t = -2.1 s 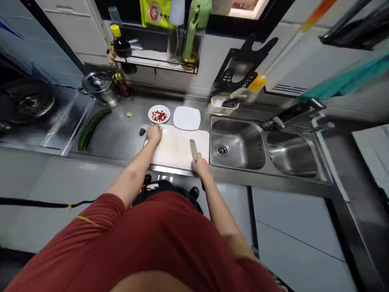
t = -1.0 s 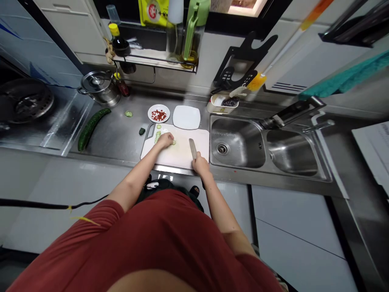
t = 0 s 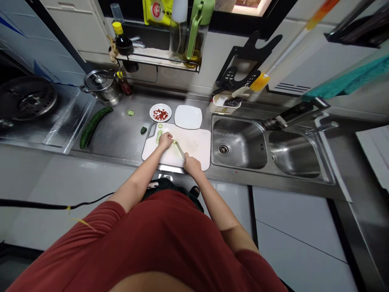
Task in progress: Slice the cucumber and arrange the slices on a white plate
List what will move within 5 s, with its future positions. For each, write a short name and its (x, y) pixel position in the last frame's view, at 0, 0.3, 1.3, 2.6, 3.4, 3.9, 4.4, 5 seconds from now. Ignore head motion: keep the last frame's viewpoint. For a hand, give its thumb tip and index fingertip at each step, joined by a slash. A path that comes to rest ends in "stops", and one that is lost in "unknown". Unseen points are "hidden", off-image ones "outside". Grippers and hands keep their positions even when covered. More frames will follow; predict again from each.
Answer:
kitchen cleaver: (181, 151) (180, 150) (180, 149) (182, 151) (194, 148) stops
cucumber slice: (174, 142) (175, 141) (175, 142) (175, 141) (176, 142) (173, 145) (159, 141) (157, 142)
left hand: (171, 141)/(172, 138) (171, 141)/(172, 138) (172, 140)/(172, 138) (172, 140)/(172, 138) (174, 142)/(175, 141) (172, 145)/(172, 144) (158, 143)/(157, 143) (157, 131)/(156, 129)
right hand: (188, 162)/(185, 157) (187, 161)/(184, 157) (186, 157)/(184, 154) (189, 163)/(186, 157) (197, 159)/(198, 153) stops

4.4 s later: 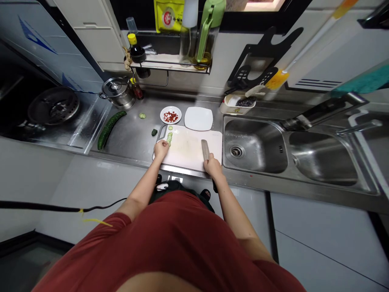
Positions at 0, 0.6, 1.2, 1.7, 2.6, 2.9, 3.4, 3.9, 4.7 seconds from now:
kitchen cleaver: (205, 151) (205, 151) (206, 151) (205, 151) (192, 155) stops
cucumber slice: (170, 127) (170, 127) (172, 128) (184, 146) stops
left hand: (168, 145)/(168, 145) (167, 133)/(167, 131) (172, 128)/(172, 127) (184, 144)/(186, 145) (182, 144)/(183, 143) stops
right hand: (208, 161)/(209, 158) (208, 161)/(209, 158) (208, 161)/(209, 158) (208, 161)/(209, 158) (199, 165)/(197, 161) (198, 166)/(196, 161) (197, 166)/(194, 161) stops

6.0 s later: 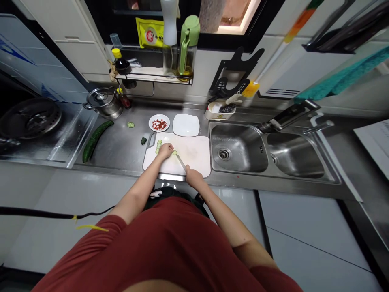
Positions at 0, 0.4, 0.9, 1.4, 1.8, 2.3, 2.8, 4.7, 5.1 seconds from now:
kitchen cleaver: (182, 163) (183, 164) (184, 165) (184, 165) (192, 162) (204, 155) (204, 153) stops
cucumber slice: (175, 152) (175, 152) (176, 153) (159, 154) (158, 154) (157, 153) hidden hidden hidden
left hand: (172, 151)/(173, 150) (175, 153)/(174, 149) (175, 153)/(174, 152) (159, 155)/(159, 154) (156, 155)/(156, 154) (155, 154)/(156, 153) (164, 146)/(165, 144) (173, 133)/(172, 134) (171, 139)/(170, 139)
right hand: (189, 175)/(186, 169) (190, 176)/(188, 172) (189, 175)/(188, 172) (189, 175)/(189, 172) (195, 167)/(196, 161) (206, 157)/(209, 153) (205, 157)/(210, 155) (196, 134)/(200, 133) (195, 140)/(200, 139)

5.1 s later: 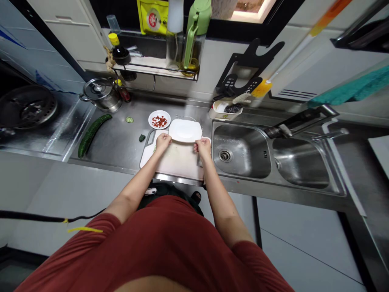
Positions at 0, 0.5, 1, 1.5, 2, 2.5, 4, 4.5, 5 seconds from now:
white squarish plate: (185, 131) (183, 144) (181, 149) stops
cucumber slice: hidden (155, 153) (155, 153) (155, 153) (155, 153) (154, 153) (174, 152) stops
left hand: (170, 138)/(170, 138) (168, 155)/(166, 154) (167, 159)/(165, 158) (166, 161)/(165, 160) (163, 155)/(161, 157) (155, 155)/(152, 153) (175, 153)/(173, 150) (174, 148)/(173, 148) (177, 150)/(175, 145)
right hand: (196, 141)/(201, 140) (192, 158)/(198, 157) (191, 163)/(196, 162) (190, 164)/(195, 163) (191, 164)/(194, 161) (194, 162)/(200, 156) (176, 152)/(175, 150) stops

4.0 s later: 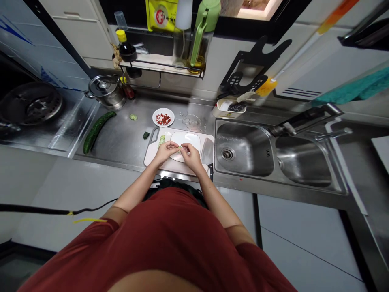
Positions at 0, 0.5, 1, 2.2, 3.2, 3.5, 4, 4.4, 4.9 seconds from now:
cucumber slice: (180, 148) (181, 148) (182, 148) (184, 145) (184, 139) stops
left hand: (180, 150)/(178, 147) (180, 145)/(178, 145) (182, 147)/(180, 142) (183, 147)/(184, 142) (182, 140)/(184, 138) (182, 138)/(184, 135) stops
right hand: (181, 149)/(180, 147) (184, 146)/(183, 147) (184, 148)/(182, 149) (186, 147)/(184, 149) (186, 145)/(186, 145) (187, 142)/(187, 143) stops

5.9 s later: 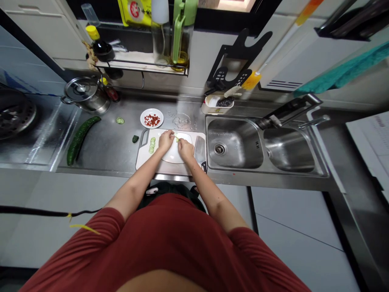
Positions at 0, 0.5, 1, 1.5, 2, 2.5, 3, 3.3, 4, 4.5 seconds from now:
cucumber slice: (151, 150) (151, 150) (150, 151) (148, 153) (158, 149) (174, 151) (177, 153) (177, 153) (177, 152) (175, 148)
left hand: (172, 137)/(174, 134) (167, 145)/(167, 143) (150, 151)/(149, 149) (151, 153)/(148, 152) (158, 148)/(156, 147) (176, 153)/(175, 149) (175, 153)/(173, 144) (176, 155)/(171, 144) (175, 151)/(178, 148) (178, 154)/(174, 143)
right hand: (180, 143)/(179, 141) (181, 150)/(179, 148) (181, 155)/(179, 152) (182, 156)/(180, 154) (178, 155)/(177, 152) (176, 151)/(176, 152) (179, 148)/(178, 151) (181, 149)/(179, 148) (179, 151)/(179, 153) (180, 152)/(180, 154)

